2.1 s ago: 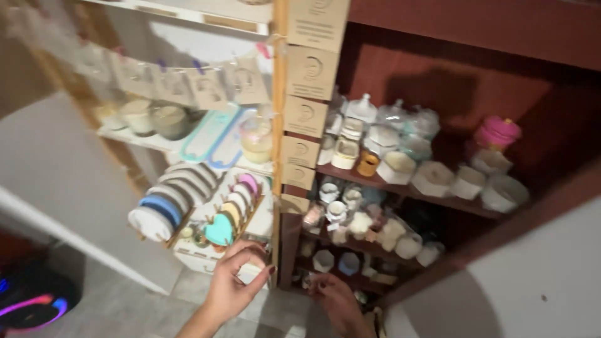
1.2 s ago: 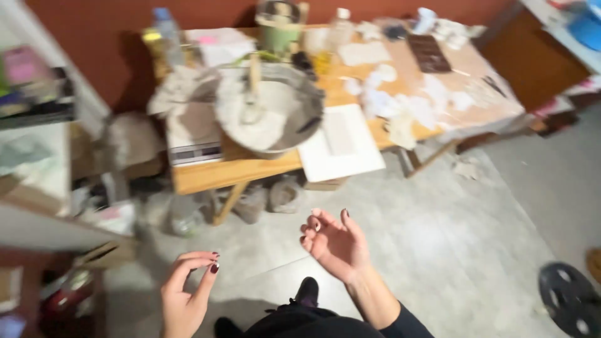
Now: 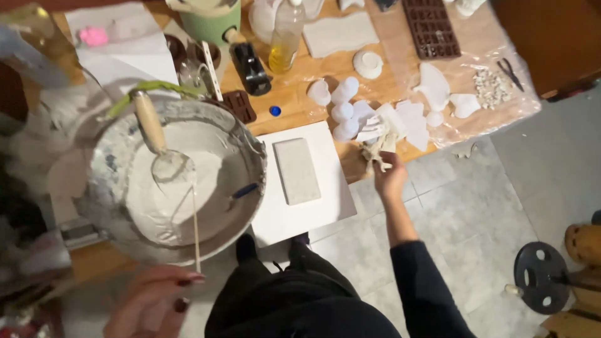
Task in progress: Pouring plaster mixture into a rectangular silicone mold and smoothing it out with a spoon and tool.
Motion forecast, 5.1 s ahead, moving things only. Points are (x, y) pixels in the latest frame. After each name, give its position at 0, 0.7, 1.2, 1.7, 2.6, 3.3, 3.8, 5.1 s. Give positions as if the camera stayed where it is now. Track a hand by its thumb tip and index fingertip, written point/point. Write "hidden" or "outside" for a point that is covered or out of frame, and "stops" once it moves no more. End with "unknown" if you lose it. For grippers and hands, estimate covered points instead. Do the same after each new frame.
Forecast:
thin wooden stick: (196, 230) (196, 230) (196, 230) (40, 225) (327, 230) (326, 236) (322, 232) (282, 210)
crumpled cream rag: (377, 153) (391, 153) (359, 184) stops
left hand: (179, 289)/(180, 279) (270, 213)/(264, 196) (216, 251)/(216, 245) (182, 259)/(183, 250) (246, 257)/(248, 248) (243, 256)/(244, 247) stops
right hand: (374, 160)/(381, 153) (373, 173)/(376, 171) (234, 192)/(225, 185) (111, 191)/(104, 192) (318, 216)/(314, 213) (318, 222)/(314, 219) (313, 217)/(309, 213) (284, 205)/(283, 203)

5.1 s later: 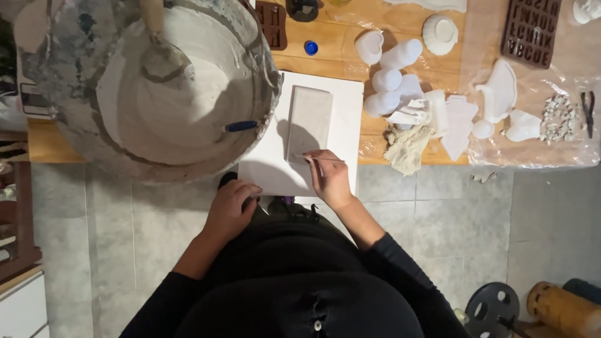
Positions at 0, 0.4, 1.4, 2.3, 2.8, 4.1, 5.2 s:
thin wooden stick: (319, 159) (333, 148) (352, 124) (351, 121) (349, 121) (266, 100) (266, 100)
left hand: (255, 201)/(258, 194) (255, 201)/(258, 193) (254, 203)/(257, 196) (254, 202)/(256, 196) (253, 202)/(255, 196) (250, 201)/(252, 193) (226, 179)/(236, 176)
right hand: (310, 160)/(309, 157) (329, 151)/(327, 151) (360, 129)/(357, 129) (352, 123)/(351, 124) (348, 124)/(348, 122) (310, 129)/(319, 90) (350, 193)/(345, 193)

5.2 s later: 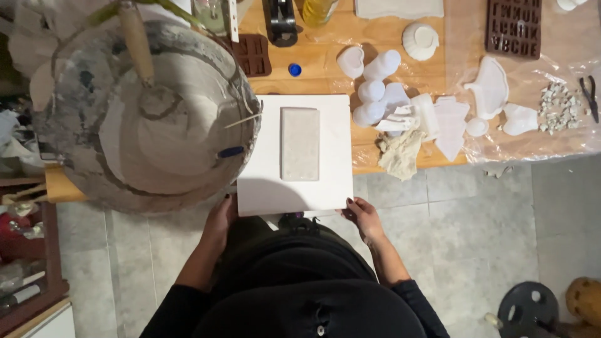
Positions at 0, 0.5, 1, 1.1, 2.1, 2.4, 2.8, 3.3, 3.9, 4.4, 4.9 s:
left hand: (227, 196)/(237, 194) (270, 171)/(277, 168) (274, 166)/(283, 169) (266, 166)/(272, 166) (277, 166)/(283, 168) (267, 176)/(264, 179) (278, 175)/(279, 160) (281, 114)/(284, 121) (274, 111)/(279, 105) (277, 117)/(279, 106) (275, 117)/(281, 114)
right hand: (350, 200)/(345, 201) (339, 176)/(331, 170) (340, 173)/(333, 168) (346, 174)/(340, 168) (336, 172)/(330, 168) (346, 174)/(340, 168) (345, 172)/(339, 165) (336, 112)/(331, 112) (336, 112)/(332, 108) (333, 115)/(330, 108) (331, 119)/(328, 112)

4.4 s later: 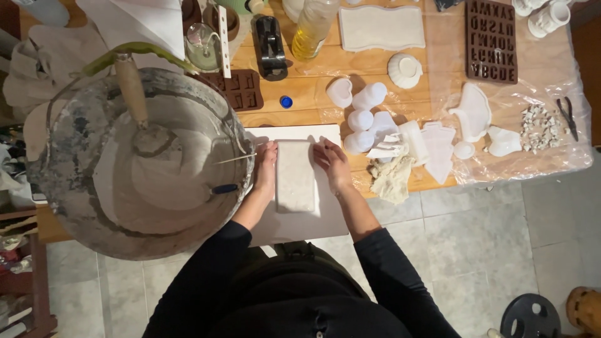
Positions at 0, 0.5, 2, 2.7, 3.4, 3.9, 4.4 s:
left hand: (272, 151)/(273, 139) (269, 151)/(275, 148) (273, 172)/(275, 155) (285, 144)/(277, 148) (288, 132)/(281, 147) (279, 133)/(274, 142) (269, 143)/(268, 151)
right hand: (327, 148)/(323, 140) (325, 151)/(322, 143) (326, 166)/(325, 153) (313, 139)/(316, 142) (313, 139)/(308, 146) (309, 139)/(311, 145) (316, 143)/(318, 151)

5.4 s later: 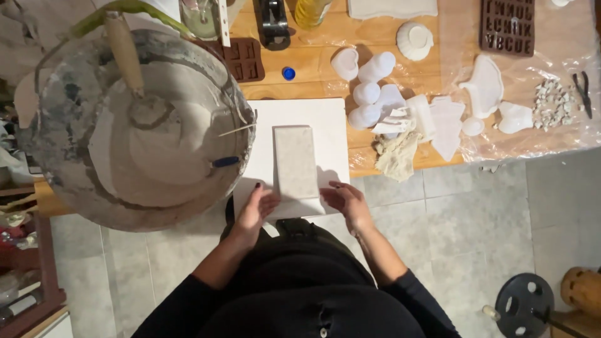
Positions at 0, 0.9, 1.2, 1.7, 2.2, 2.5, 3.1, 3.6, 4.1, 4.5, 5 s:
left hand: (258, 189)/(274, 194) (265, 155)/(272, 152) (255, 155)/(259, 144) (265, 131)/(274, 128) (267, 133)/(273, 129) (255, 138)/(261, 132) (255, 141)/(260, 132) (257, 145)/(262, 133) (250, 162)/(253, 150) (250, 165)/(254, 154) (249, 166)/(256, 154)
right hand: (340, 189)/(329, 184) (329, 163)/(323, 151) (340, 160)/(339, 147) (330, 136)/(325, 129) (327, 138)/(323, 129) (340, 140)/(338, 129) (339, 144)/(339, 131) (338, 147)/(341, 128) (339, 163)/(335, 150) (316, 154)/(309, 136) (312, 158)/(303, 140)

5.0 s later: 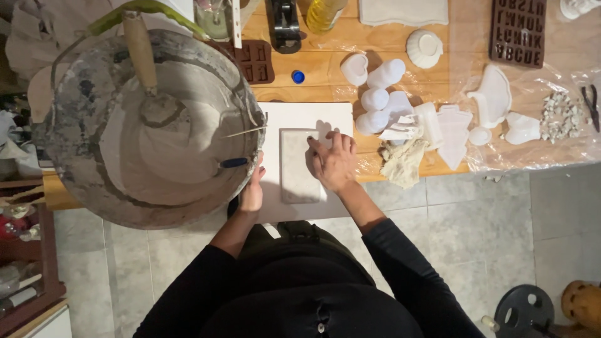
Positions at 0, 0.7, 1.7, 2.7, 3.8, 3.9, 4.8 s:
left hand: (253, 164)/(260, 153) (239, 180)/(248, 170) (237, 215)/(242, 203) (235, 214)/(234, 198) (236, 217)/(231, 200) stops
right hand: (318, 158)/(309, 140) (393, 164)/(394, 162) (362, 196)/(358, 194) (360, 194)/(345, 201) (361, 192)/(344, 198) (360, 194)/(355, 192) (356, 200)/(347, 201)

